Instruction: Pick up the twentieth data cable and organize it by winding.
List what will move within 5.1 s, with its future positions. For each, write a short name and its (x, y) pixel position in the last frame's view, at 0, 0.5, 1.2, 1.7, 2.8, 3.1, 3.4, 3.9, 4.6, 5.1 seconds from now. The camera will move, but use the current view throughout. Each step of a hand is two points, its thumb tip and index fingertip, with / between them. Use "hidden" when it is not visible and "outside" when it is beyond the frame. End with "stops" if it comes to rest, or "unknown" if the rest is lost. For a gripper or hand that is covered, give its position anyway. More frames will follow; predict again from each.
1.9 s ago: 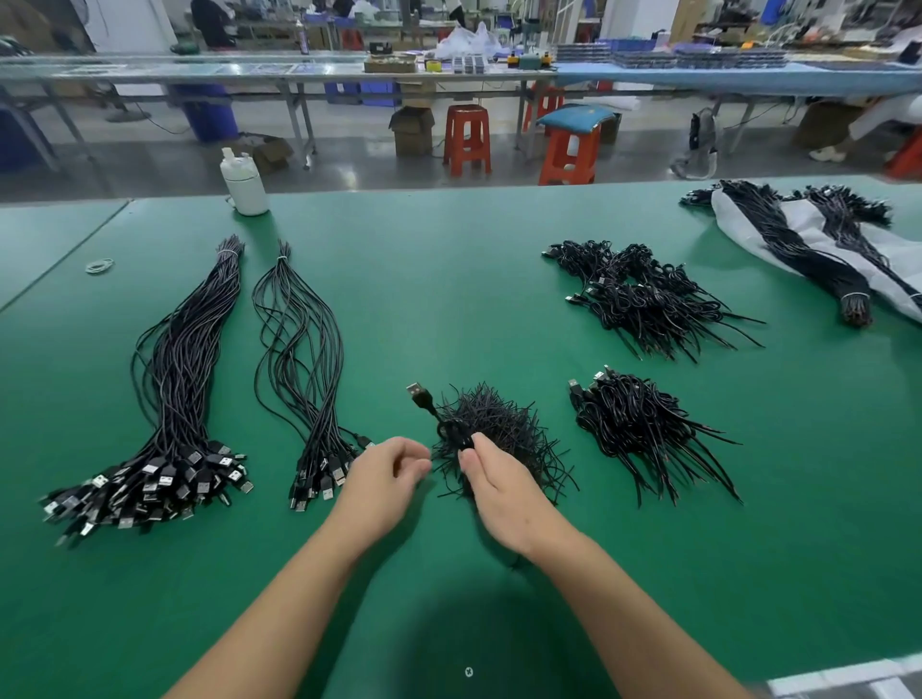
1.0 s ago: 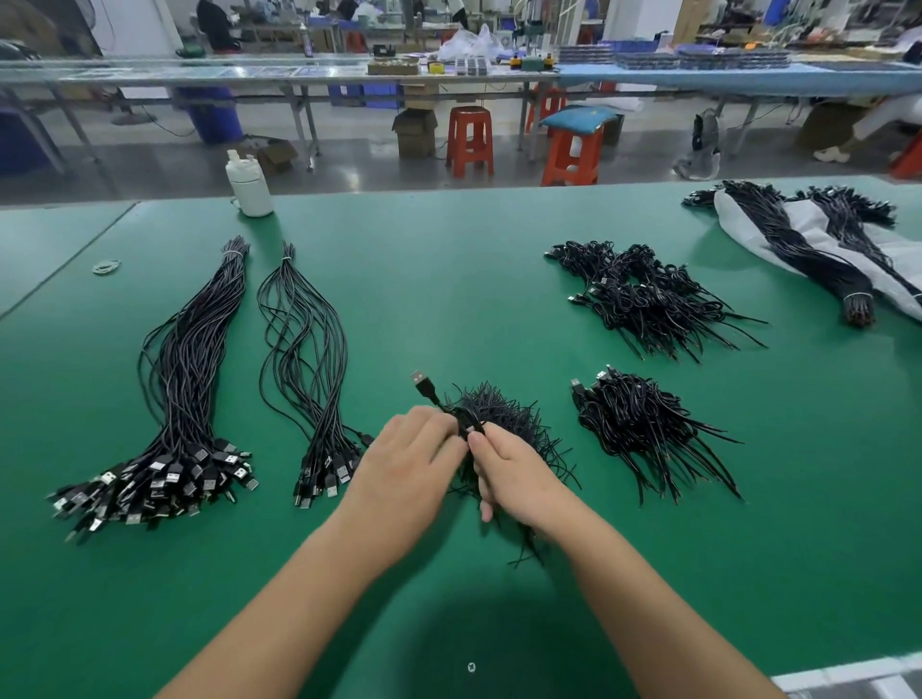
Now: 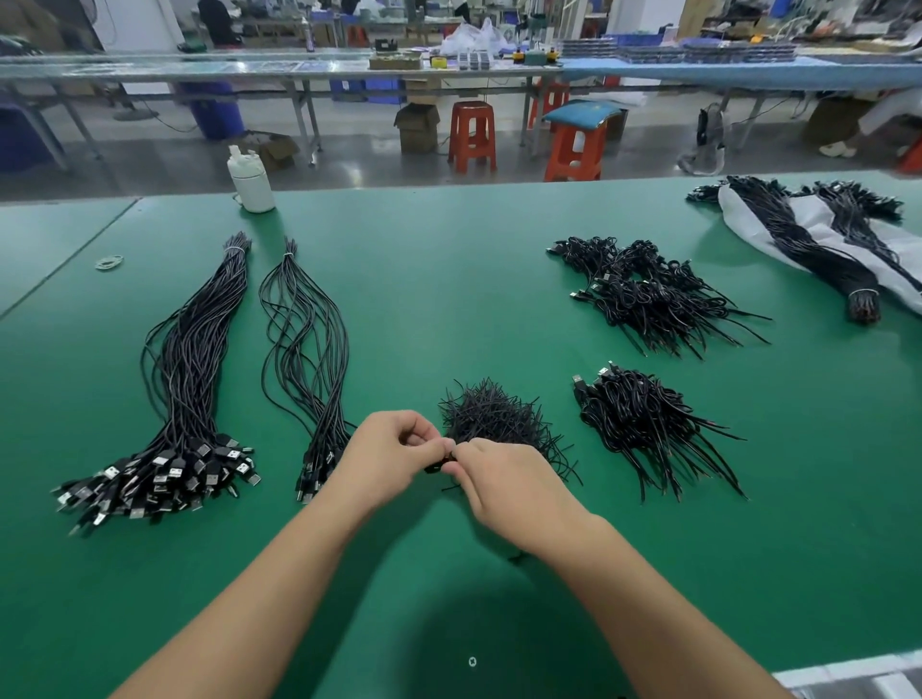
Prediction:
black USB data cable: (444, 460) (455, 458) (456, 436) (459, 445) (459, 432) (463, 424) (469, 435) (471, 439) (459, 438) (469, 431)
left hand: (450, 439)/(439, 449) (460, 457)/(459, 464) (441, 441)/(438, 444) (451, 437)/(448, 442) (447, 435)/(447, 437) (453, 434)/(452, 437) (458, 433)/(457, 436) (461, 438)/(465, 435) (449, 434)/(448, 435) (457, 435)/(459, 438)
right hand: (445, 464)/(451, 456) (452, 461)/(463, 463) (482, 439)/(470, 424) (464, 444)/(452, 425) (454, 444)/(449, 429) (463, 427)/(463, 410) (471, 422)/(481, 413) (471, 426)/(477, 425) (475, 446)/(453, 401) (475, 420)/(482, 459)

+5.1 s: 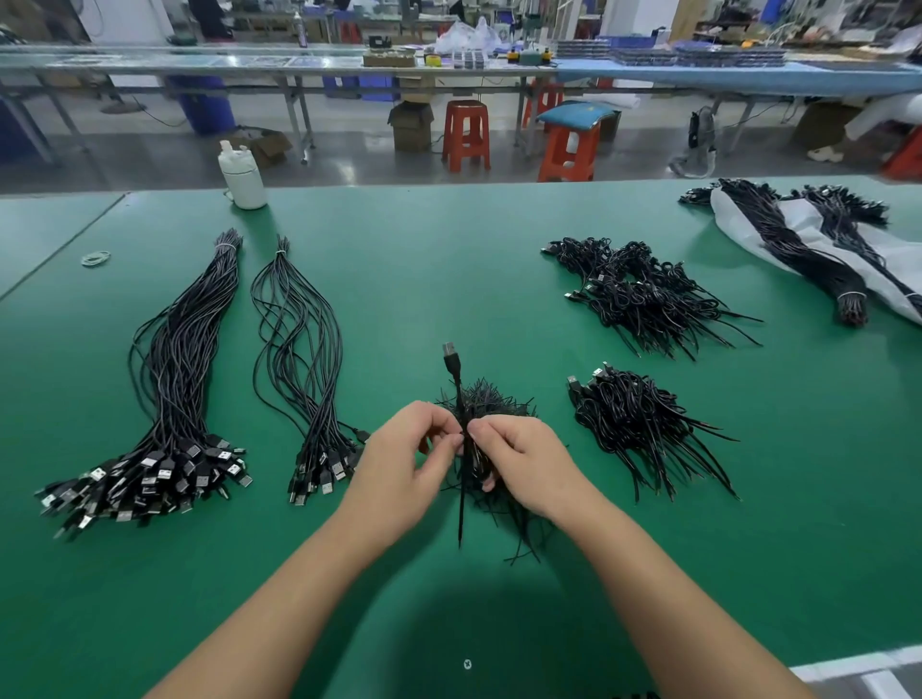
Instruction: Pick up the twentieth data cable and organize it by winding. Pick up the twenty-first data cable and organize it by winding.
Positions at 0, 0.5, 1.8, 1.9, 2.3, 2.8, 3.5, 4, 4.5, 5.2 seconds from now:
black USB data cable: (465, 432) (501, 438) hidden hidden hidden hidden hidden hidden hidden hidden
black USB data cable: hidden hidden hidden hidden hidden hidden (309, 380) (326, 392) (341, 382) (415, 455)
pile of wound black cables: (635, 417) (635, 417) (635, 405) (637, 404) (658, 397) (657, 409) stops
left hand: (453, 436)/(456, 440) (442, 431)/(443, 416) (372, 472)/(374, 464) (372, 470)/(373, 465) (372, 467)/(373, 462) (363, 457)/(359, 439) (311, 409)/(305, 422) (382, 450)/(372, 458) (436, 406)/(421, 383) (450, 367)/(447, 352)
right hand: (471, 421)/(478, 461) (499, 422)/(498, 456) (569, 414)/(588, 382) (577, 411)/(591, 380) (599, 404)/(616, 366) (545, 423)/(543, 410) (537, 423)/(546, 404) (537, 423)/(547, 404) (544, 420)/(553, 402) (453, 403)/(440, 431)

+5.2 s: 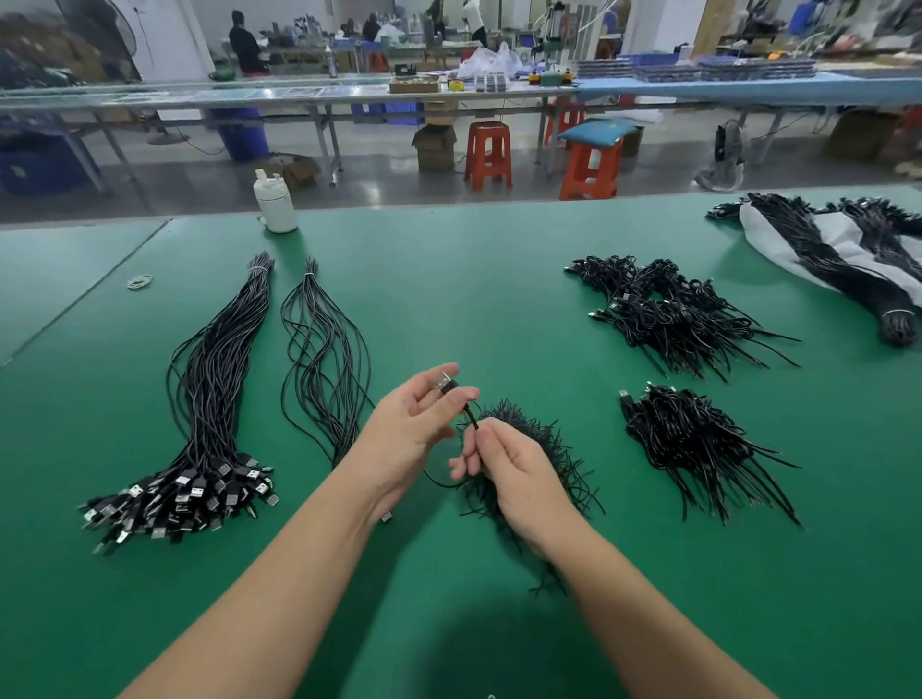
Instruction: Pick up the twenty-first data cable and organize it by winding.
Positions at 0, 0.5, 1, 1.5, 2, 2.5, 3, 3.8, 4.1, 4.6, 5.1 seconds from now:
black USB data cable: (439, 481) (428, 509) (436, 453) (421, 453) (426, 451) (405, 451) (415, 460) (419, 440) (397, 442) (416, 451) (437, 473)
left hand: (475, 393)/(471, 377) (465, 396)/(504, 412) (442, 461)/(444, 513) (396, 406)/(418, 422) (373, 409)/(394, 400) (361, 404)/(389, 401) (396, 480)/(397, 523) (415, 468)/(413, 502) (402, 406)/(432, 411) (421, 405)/(440, 419) (443, 436)/(467, 466)
right hand: (477, 428)/(464, 457) (458, 448)/(443, 481) (446, 436)/(438, 460) (431, 454)/(430, 485) (442, 460)/(443, 485) (422, 460)/(423, 485) (441, 446)/(439, 469) (435, 428)/(432, 451) (425, 440)/(424, 467) (409, 482)/(404, 459) (430, 490)/(424, 457)

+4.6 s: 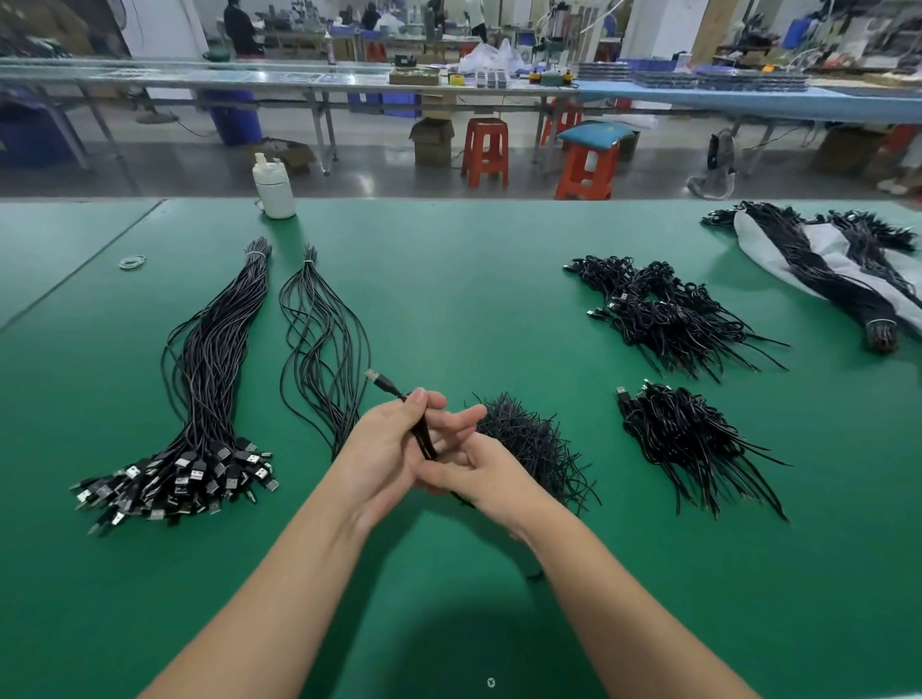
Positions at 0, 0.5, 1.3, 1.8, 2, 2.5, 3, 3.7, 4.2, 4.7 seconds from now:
black USB data cable: (424, 438) (443, 460) (445, 448) (460, 437) (493, 429) (520, 428) (506, 427) (492, 436) (490, 451) (475, 451)
black twist tie: hidden hidden hidden hidden hidden (475, 502) (445, 444) (482, 450) hidden hidden
left hand: (430, 393)/(449, 407) (451, 424)/(474, 454) (455, 443)/(442, 460) (475, 443)/(463, 455) (456, 419)/(467, 431) (476, 494)/(468, 496) (451, 469)/(462, 465) (459, 461)/(469, 452) (459, 458)/(479, 457) (471, 439)/(472, 447)
right hand: (416, 469)/(411, 446) (435, 477)/(430, 444) (451, 471)/(448, 472) (469, 458)/(456, 464) (497, 439)/(498, 463) (519, 440)/(524, 464) (501, 437)/(511, 466) (494, 447)/(496, 469) (478, 451)/(477, 465) (477, 453)/(461, 458)

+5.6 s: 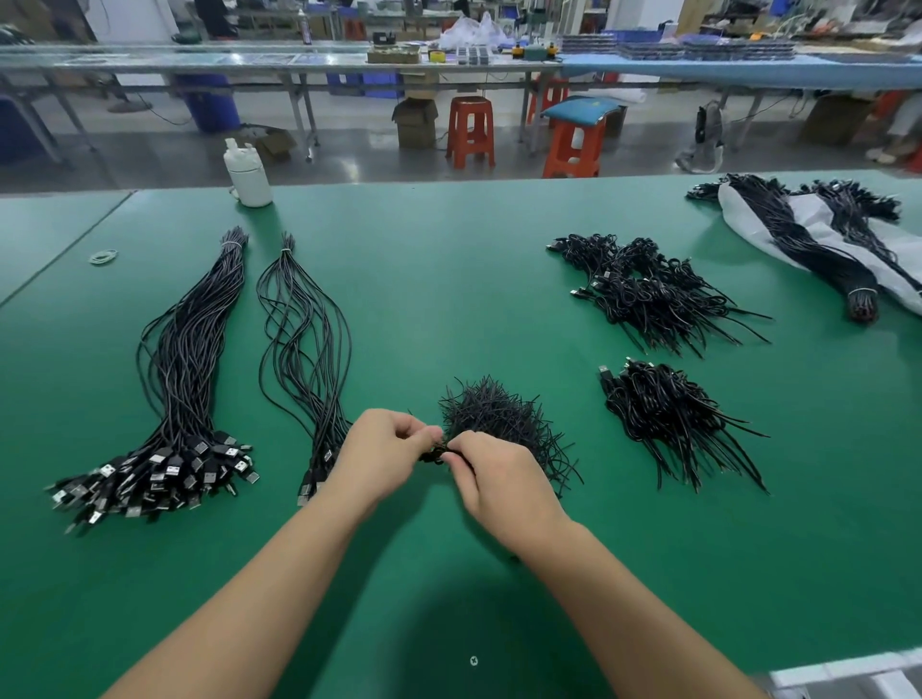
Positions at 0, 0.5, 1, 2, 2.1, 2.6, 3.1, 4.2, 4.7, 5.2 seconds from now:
black USB data cable: (441, 453) (453, 451) (461, 457) (468, 410) (466, 410) (458, 414) (479, 434) (472, 431) (508, 425) (594, 421)
left hand: (440, 427)/(435, 445) (446, 444)/(451, 449) (450, 446)/(444, 453) (456, 405)/(452, 415) (452, 403)/(450, 410) (442, 403)/(441, 410) (467, 419)/(464, 425) (445, 423)/(455, 420) (433, 421)/(432, 407) (372, 467)/(373, 456)
right hand: (447, 452)/(450, 451) (451, 448)/(453, 445) (461, 460)/(464, 450) (465, 418)/(454, 413) (461, 416)/(459, 403) (463, 434)/(445, 398) (474, 404)/(472, 387) (468, 413)/(465, 441) (502, 408)/(506, 439) (595, 422)/(618, 437)

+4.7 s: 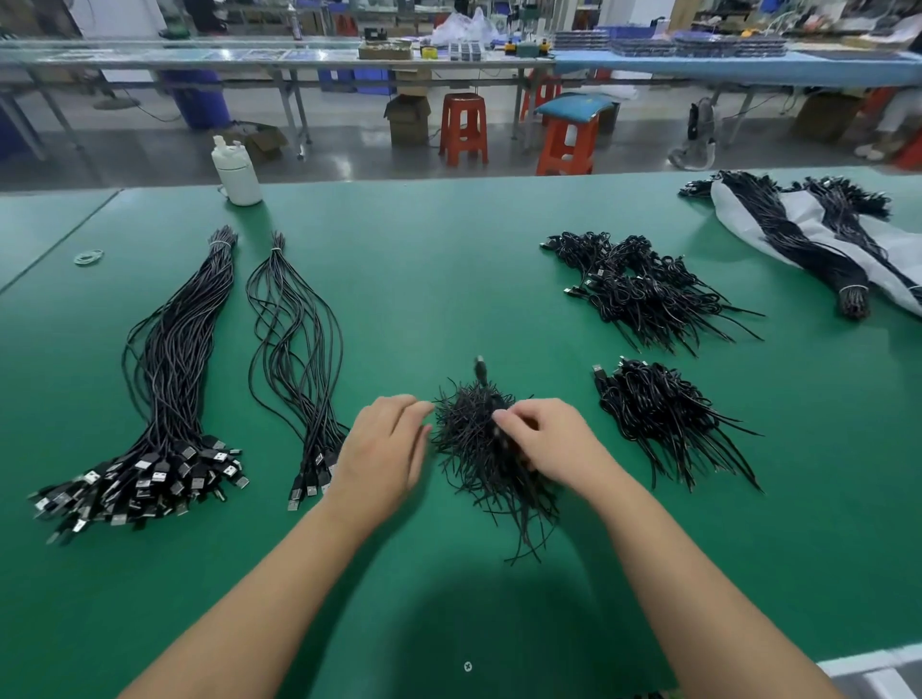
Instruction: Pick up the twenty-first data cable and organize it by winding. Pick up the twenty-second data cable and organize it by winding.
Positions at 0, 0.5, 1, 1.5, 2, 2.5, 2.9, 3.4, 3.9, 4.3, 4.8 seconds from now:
black USB data cable: (501, 427) (588, 421) (588, 399) (594, 405) stops
black USB data cable: hidden hidden hidden hidden (296, 384) (378, 369) (366, 376) (376, 375) (410, 419) (403, 435) (354, 431)
left hand: (425, 423)/(424, 409) (363, 470)/(364, 459) (364, 466)/(364, 458) (309, 450)/(303, 449) (309, 443)/(303, 434) (403, 461)/(423, 470) (434, 431)/(439, 423) (438, 374)/(463, 368) (372, 333)/(417, 328) (388, 425)/(408, 473) (329, 361)/(373, 361)
right hand: (495, 410)/(499, 441) (589, 422)/(612, 437) (596, 412)/(595, 419) (555, 417)/(547, 423) (557, 411)/(554, 413) (559, 412)/(554, 415) (570, 405)/(559, 411) (449, 401)/(438, 432) (415, 427)/(409, 464) (413, 414)/(423, 446) (358, 439)/(368, 475)

